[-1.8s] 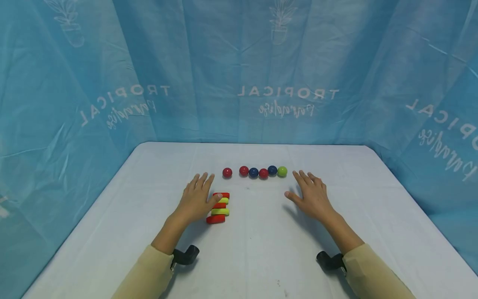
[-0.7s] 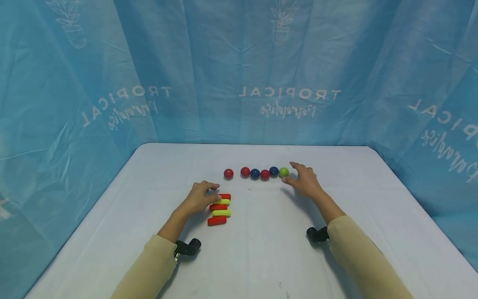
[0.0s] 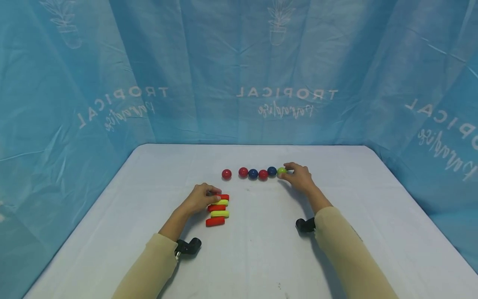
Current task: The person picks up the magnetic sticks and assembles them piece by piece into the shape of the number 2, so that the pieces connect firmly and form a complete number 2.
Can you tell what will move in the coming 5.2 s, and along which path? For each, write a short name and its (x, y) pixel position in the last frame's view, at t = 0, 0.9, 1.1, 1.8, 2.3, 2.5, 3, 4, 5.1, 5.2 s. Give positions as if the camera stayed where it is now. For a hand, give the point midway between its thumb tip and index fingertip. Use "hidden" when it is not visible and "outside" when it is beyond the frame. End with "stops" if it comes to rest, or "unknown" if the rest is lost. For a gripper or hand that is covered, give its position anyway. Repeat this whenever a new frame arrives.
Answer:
lime green magnetic ball: (282, 173) (282, 173) (282, 173) (285, 178) (287, 187) (286, 192) (279, 204) (274, 211) stops
red magnetic stick: (222, 197) (222, 197) (222, 197) (224, 190) (235, 192) (240, 196) (251, 203) (259, 211) stops
left hand: (216, 196) (216, 197) (216, 197) (219, 190) (230, 193) (235, 196) (247, 203) (255, 211) (240, 185) (235, 180)
right hand: (276, 169) (277, 171) (277, 171) (279, 177) (282, 187) (280, 192) (273, 204) (267, 210) stops

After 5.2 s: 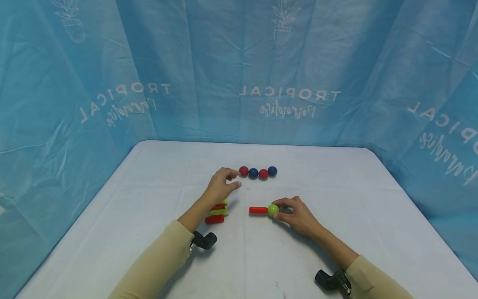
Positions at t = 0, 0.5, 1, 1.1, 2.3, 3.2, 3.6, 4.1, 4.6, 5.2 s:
red magnetic ball: (227, 172) (227, 172) (227, 173) (227, 173) (227, 176) (240, 210) stops
left hand: (235, 178) (221, 164) (222, 169) (223, 170) (221, 176) (236, 208) stops

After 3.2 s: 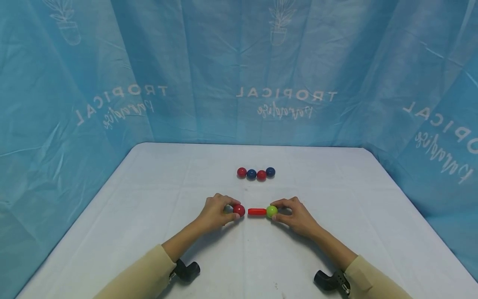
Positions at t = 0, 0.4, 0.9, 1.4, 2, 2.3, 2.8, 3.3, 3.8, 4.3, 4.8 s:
lime green magnetic ball: (272, 212) (272, 212) (272, 212) (272, 212) (272, 212) (272, 212) (272, 212) (272, 219) (271, 224) stops
red magnetic stick: (257, 212) (257, 212) (257, 212) (257, 212) (257, 212) (257, 212) (257, 213) (256, 220) (255, 225) stops
red magnetic ball: (239, 211) (240, 212) (242, 212) (242, 212) (242, 212) (242, 212) (243, 213) (241, 220) (239, 226) stops
left hand: (235, 210) (236, 211) (238, 210) (238, 210) (238, 211) (238, 211) (238, 212) (236, 219) (235, 224) stops
right hand: (266, 212) (266, 212) (266, 212) (266, 212) (266, 212) (266, 212) (266, 212) (266, 219) (265, 223) (261, 217) (242, 195)

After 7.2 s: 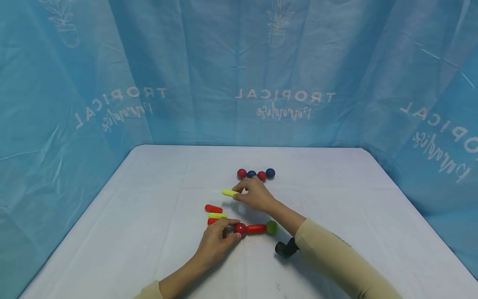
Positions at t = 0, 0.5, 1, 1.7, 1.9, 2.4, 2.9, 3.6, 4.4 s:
neon yellow magnetic stick: (230, 194) (269, 198) (286, 217) (287, 235) (285, 235) (284, 237) (281, 240) (274, 242) (274, 242)
right hand: (228, 194) (265, 200) (283, 218) (283, 237) (282, 238) (282, 241) (280, 244) (272, 247) (278, 227)

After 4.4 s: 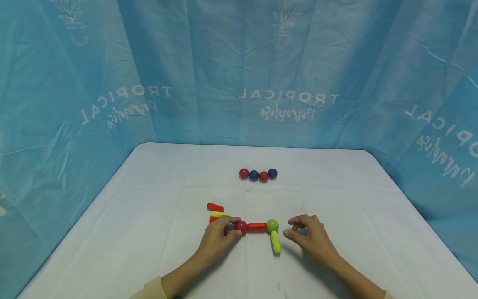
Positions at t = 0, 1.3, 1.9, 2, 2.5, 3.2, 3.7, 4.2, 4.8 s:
lime green magnetic ball: (273, 226) (273, 226) (273, 226) (273, 226) (273, 226) (273, 226) (273, 226) (274, 224) (271, 206)
red magnetic stick: (257, 227) (257, 227) (257, 227) (257, 227) (257, 227) (257, 227) (257, 227) (258, 225) (257, 208)
red magnetic ball: (241, 227) (241, 227) (241, 227) (241, 227) (242, 226) (241, 226) (241, 226) (242, 225) (243, 208)
neon yellow magnetic stick: (276, 243) (276, 243) (276, 243) (276, 243) (276, 243) (276, 243) (276, 243) (276, 240) (274, 219)
dark blue magnetic ball: (273, 174) (273, 173) (283, 186) (287, 192) (294, 226) (286, 260) (282, 261) (281, 259) (278, 234)
left hand: (236, 226) (236, 226) (236, 226) (236, 226) (236, 225) (236, 225) (236, 225) (237, 224) (237, 207)
right hand: (280, 227) (265, 172) (277, 185) (280, 191) (288, 225) (280, 259) (276, 260) (275, 258) (272, 233)

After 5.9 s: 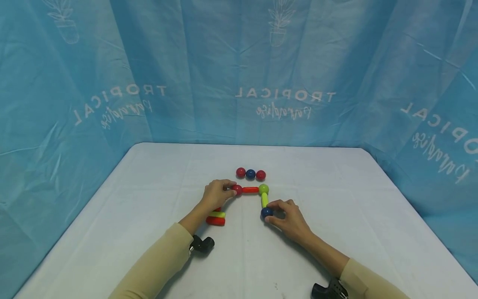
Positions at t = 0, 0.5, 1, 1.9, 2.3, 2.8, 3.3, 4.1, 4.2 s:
red magnetic stick: (217, 209) (217, 209) (217, 209) (212, 207) (211, 207) (220, 201) (242, 209) (251, 214) (252, 213)
left hand: (231, 188) (218, 192) (204, 203) (205, 206) (204, 206) (214, 202) (234, 209) (244, 213) (244, 213)

